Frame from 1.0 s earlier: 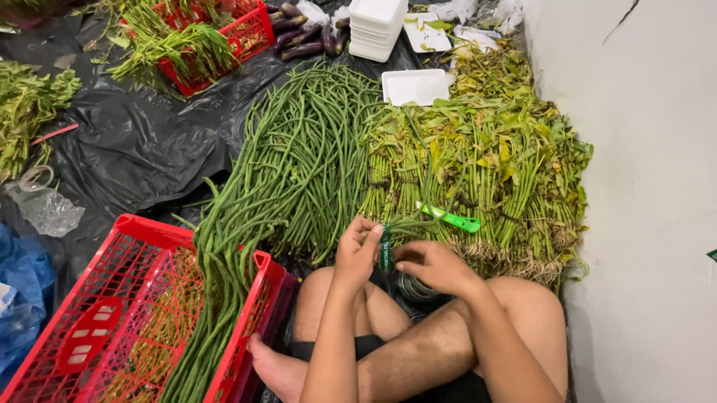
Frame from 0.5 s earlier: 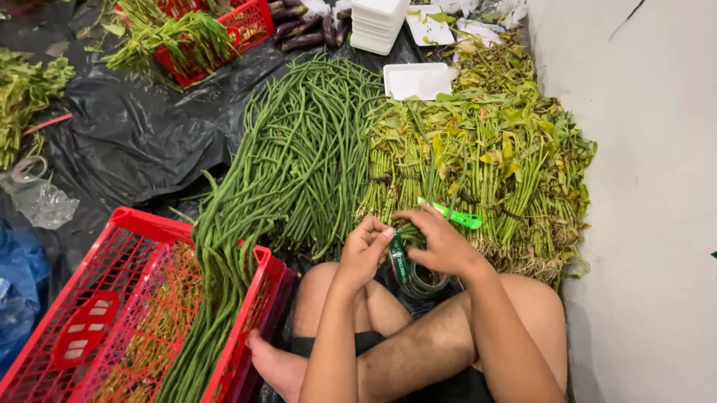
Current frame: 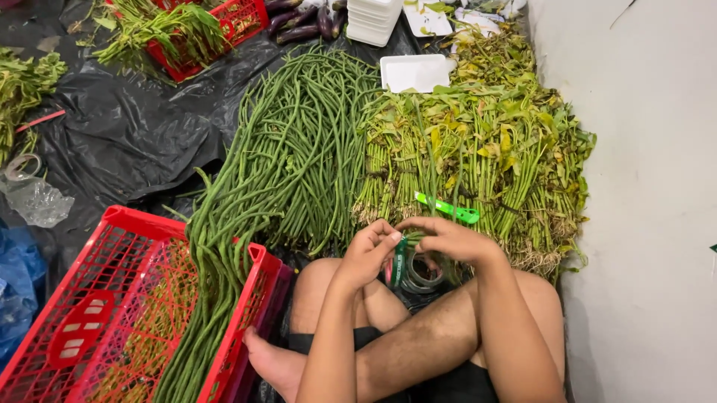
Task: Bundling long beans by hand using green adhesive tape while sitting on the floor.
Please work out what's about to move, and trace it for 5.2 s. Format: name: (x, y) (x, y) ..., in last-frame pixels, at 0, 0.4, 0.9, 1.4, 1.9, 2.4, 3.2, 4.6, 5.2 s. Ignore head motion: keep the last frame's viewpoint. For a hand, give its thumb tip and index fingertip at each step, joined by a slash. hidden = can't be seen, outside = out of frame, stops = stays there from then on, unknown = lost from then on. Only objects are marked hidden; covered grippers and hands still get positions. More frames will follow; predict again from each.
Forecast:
green tape roll: (395, 262) (400, 240) (390, 215) (388, 205) (385, 207) (394, 204) (390, 217) (383, 247) (399, 253)
bright green utility knife: (449, 208) (449, 208) (449, 208) (449, 208) (449, 208) (449, 208) (449, 208) (434, 233) (458, 216)
small bunch of long beans: (413, 237) (413, 241) (407, 240) (403, 241) (398, 239) (391, 230) (387, 220) (389, 207) (404, 212)
left hand: (396, 234)/(398, 239) (404, 242)/(407, 246) (409, 247)/(412, 246) (409, 248)/(405, 240) (408, 241)/(390, 234) (388, 238)/(369, 205) (384, 222)/(377, 205) (371, 231)/(375, 215) (390, 238)/(392, 223)
right hand: (420, 246)/(398, 232) (404, 233)/(396, 226) (404, 216)/(404, 209) (408, 214)/(412, 212) (410, 215)/(414, 216) (415, 222)/(424, 210) (427, 235)/(407, 224) (446, 237)/(435, 230) (461, 222)/(467, 213)

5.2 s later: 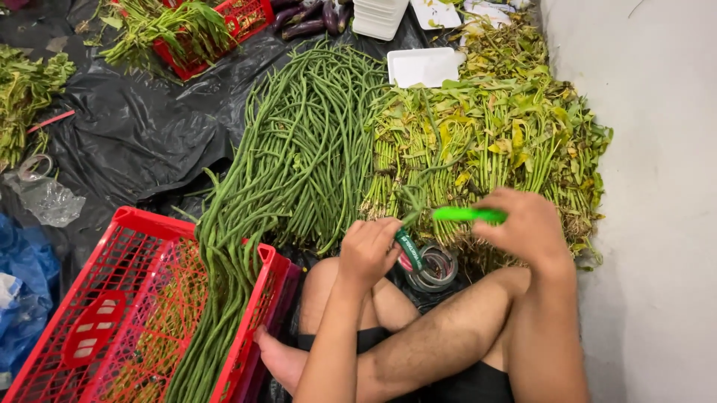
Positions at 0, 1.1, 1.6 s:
green tape roll: (408, 252) (448, 202) (461, 213)
bright green utility knife: (468, 214) (454, 199) (465, 212)
small bunch of long beans: (412, 209) (397, 202) (398, 228)
left hand: (398, 236)/(401, 221) (382, 222)/(380, 211) (394, 237)/(388, 223)
right hand: (470, 220)/(476, 210) (436, 209)/(445, 182) (406, 222)/(391, 204)

